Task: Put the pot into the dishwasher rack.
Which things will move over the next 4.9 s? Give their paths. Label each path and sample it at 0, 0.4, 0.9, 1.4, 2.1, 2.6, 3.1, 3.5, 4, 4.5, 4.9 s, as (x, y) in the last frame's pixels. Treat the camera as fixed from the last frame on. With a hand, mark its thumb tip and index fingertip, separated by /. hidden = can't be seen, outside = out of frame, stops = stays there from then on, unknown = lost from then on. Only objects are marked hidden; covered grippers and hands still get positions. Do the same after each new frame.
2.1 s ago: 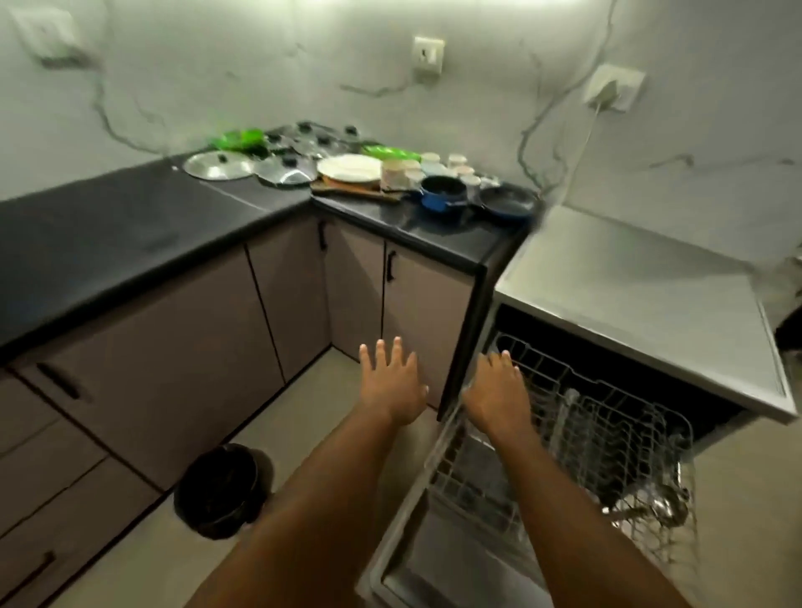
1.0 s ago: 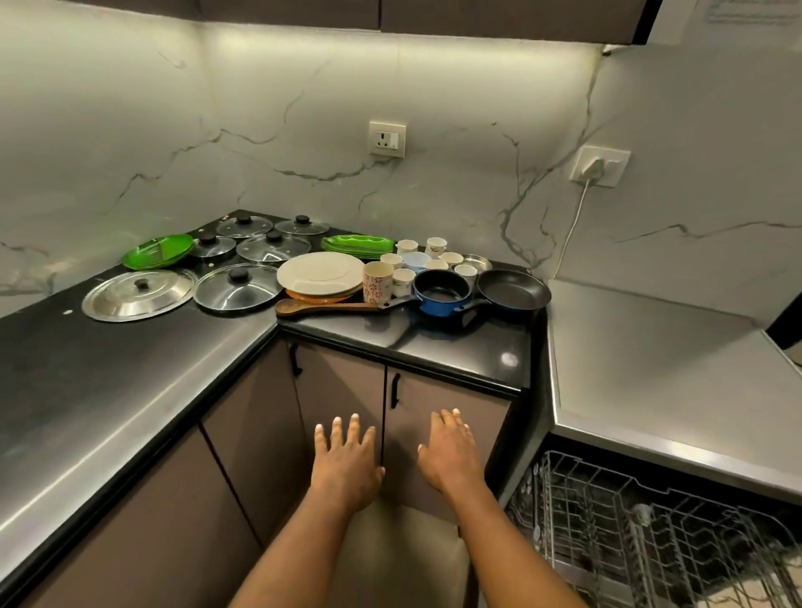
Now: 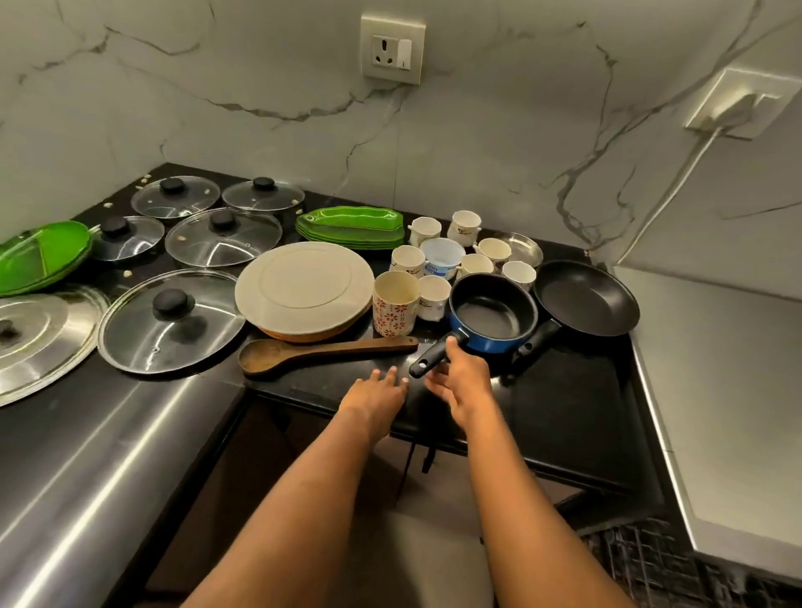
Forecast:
small blue saucepan: (491, 315) (489, 315) (485, 314) (506, 323) (597, 524) outside outside outside outside outside (782, 603)
left hand: (383, 425)/(405, 372) (381, 424)/(408, 372) (381, 426)/(405, 373) (395, 430)/(412, 380) outside/(505, 583) outside outside outside outside outside outside
right hand: (447, 341)/(434, 351) (456, 335)/(429, 337) (466, 351)/(439, 355) (505, 420)/(479, 427) outside outside outside outside outside outside outside

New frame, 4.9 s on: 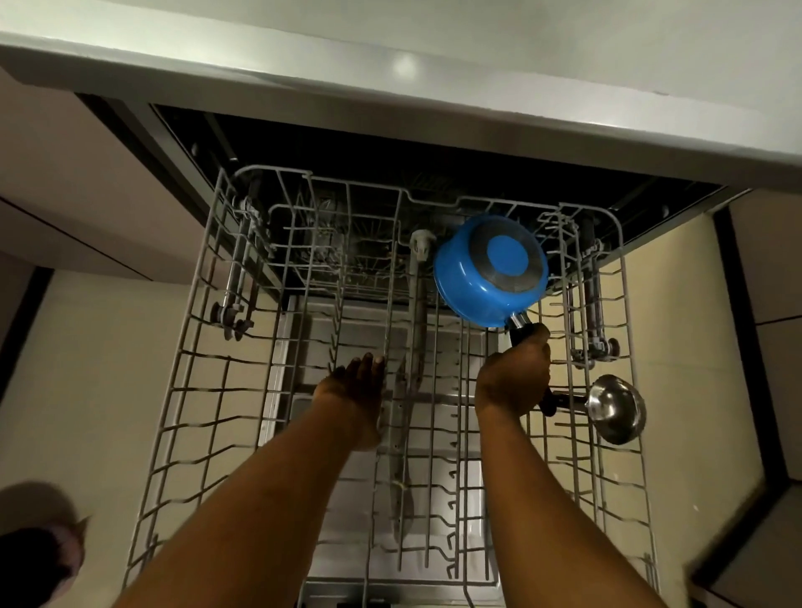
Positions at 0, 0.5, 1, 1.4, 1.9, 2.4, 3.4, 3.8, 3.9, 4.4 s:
left hand: (368, 421)/(375, 358) (372, 426)/(384, 353) (371, 427)/(384, 353) (369, 428)/(384, 354) (352, 459)/(380, 406) (163, 501)/(197, 399) outside outside outside outside
right hand: (511, 348)/(526, 335) (518, 359)/(534, 336) (520, 359)/(540, 341) (476, 366)/(523, 332) (418, 421)/(473, 376) (249, 464)/(314, 368) outside outside outside outside

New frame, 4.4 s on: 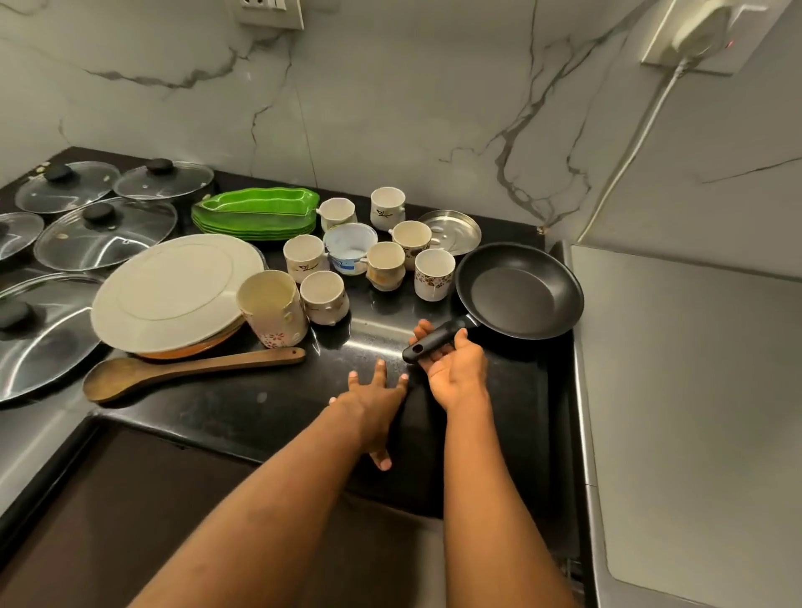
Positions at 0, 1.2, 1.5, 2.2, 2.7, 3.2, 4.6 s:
blue frying pan with black interior: (519, 292) (474, 419) (435, 581) outside outside outside outside
left hand: (381, 464)/(406, 372) (347, 596)/(364, 517) outside outside outside outside outside
right hand: (459, 333)/(428, 329) outside/(446, 582) outside outside outside outside outside

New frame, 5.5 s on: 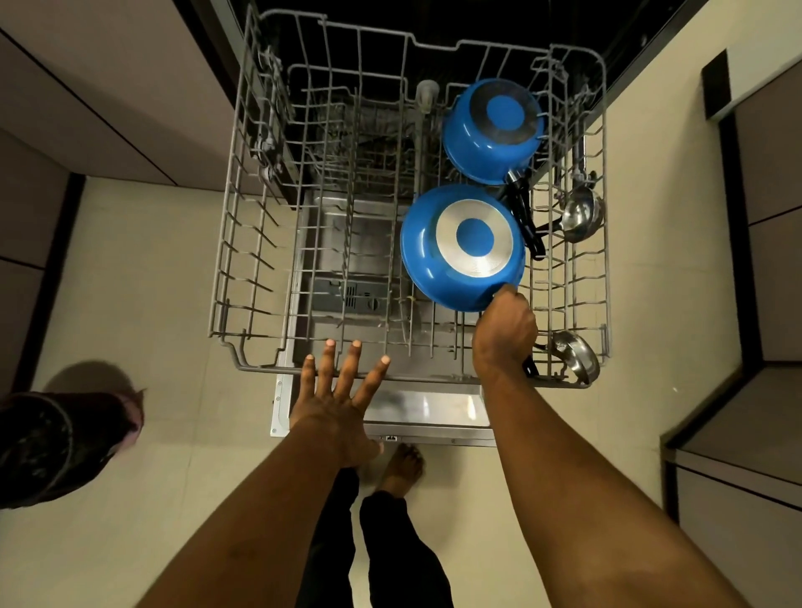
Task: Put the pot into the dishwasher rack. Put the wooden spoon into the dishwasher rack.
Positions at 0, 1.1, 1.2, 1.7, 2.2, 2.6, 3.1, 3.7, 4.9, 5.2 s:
left hand: (384, 441)/(380, 354) (348, 414)/(325, 334) (330, 405)/(300, 318) outside unknown
right hand: (496, 308)/(507, 302) (394, 380)/(431, 309) (376, 376)/(412, 295) outside unknown

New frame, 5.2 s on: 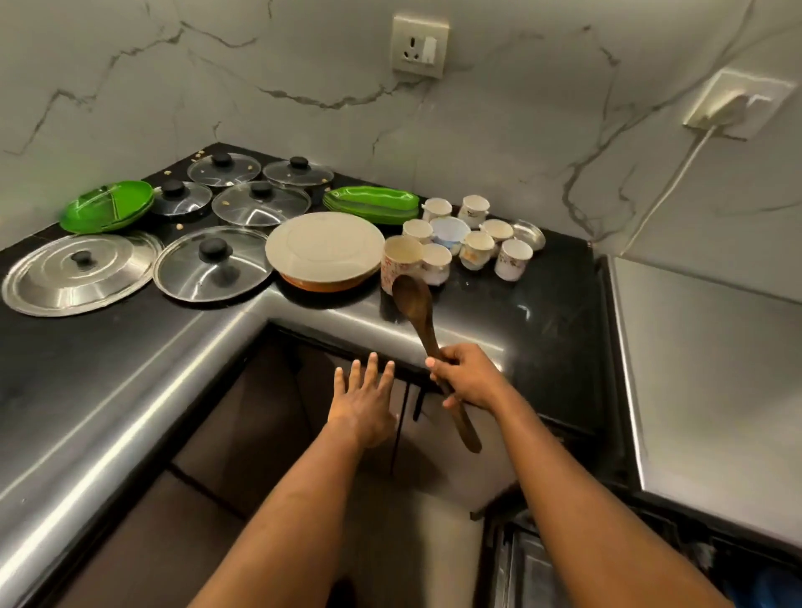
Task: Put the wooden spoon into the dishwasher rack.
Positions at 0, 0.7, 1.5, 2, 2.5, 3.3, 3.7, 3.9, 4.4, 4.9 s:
wooden spoon: (434, 357) (540, 571) outside outside outside outside outside outside outside outside
left hand: (397, 408)/(389, 355) outside/(478, 552) outside outside outside outside outside outside outside outside
right hand: (429, 362)/(427, 364) outside/(538, 602) outside outside outside outside outside outside outside outside

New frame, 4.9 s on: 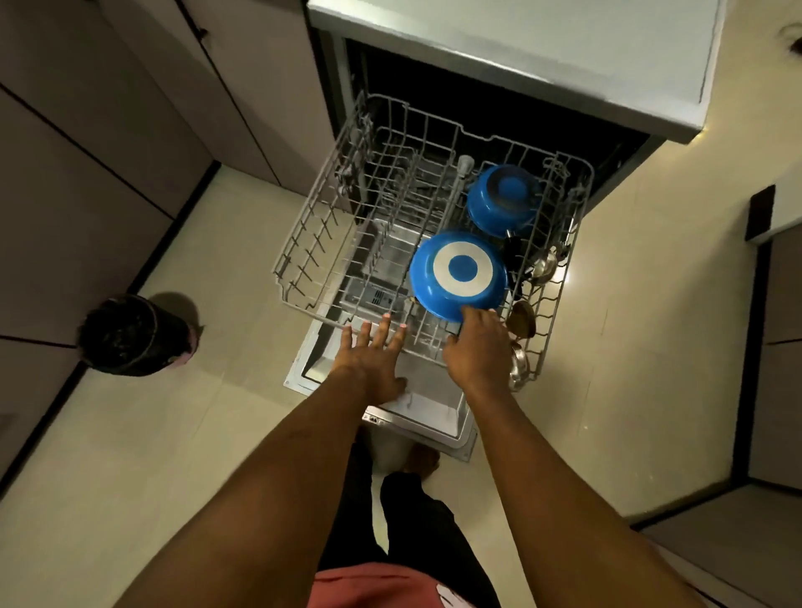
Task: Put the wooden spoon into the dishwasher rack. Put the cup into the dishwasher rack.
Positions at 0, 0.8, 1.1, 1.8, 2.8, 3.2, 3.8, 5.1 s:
left hand: (405, 373)/(400, 316) (16, 100)/outside outside outside outside outside outside outside
right hand: (447, 333)/(462, 304) (75, 100)/(91, 36) (33, 20)/outside outside outside outside outside outside

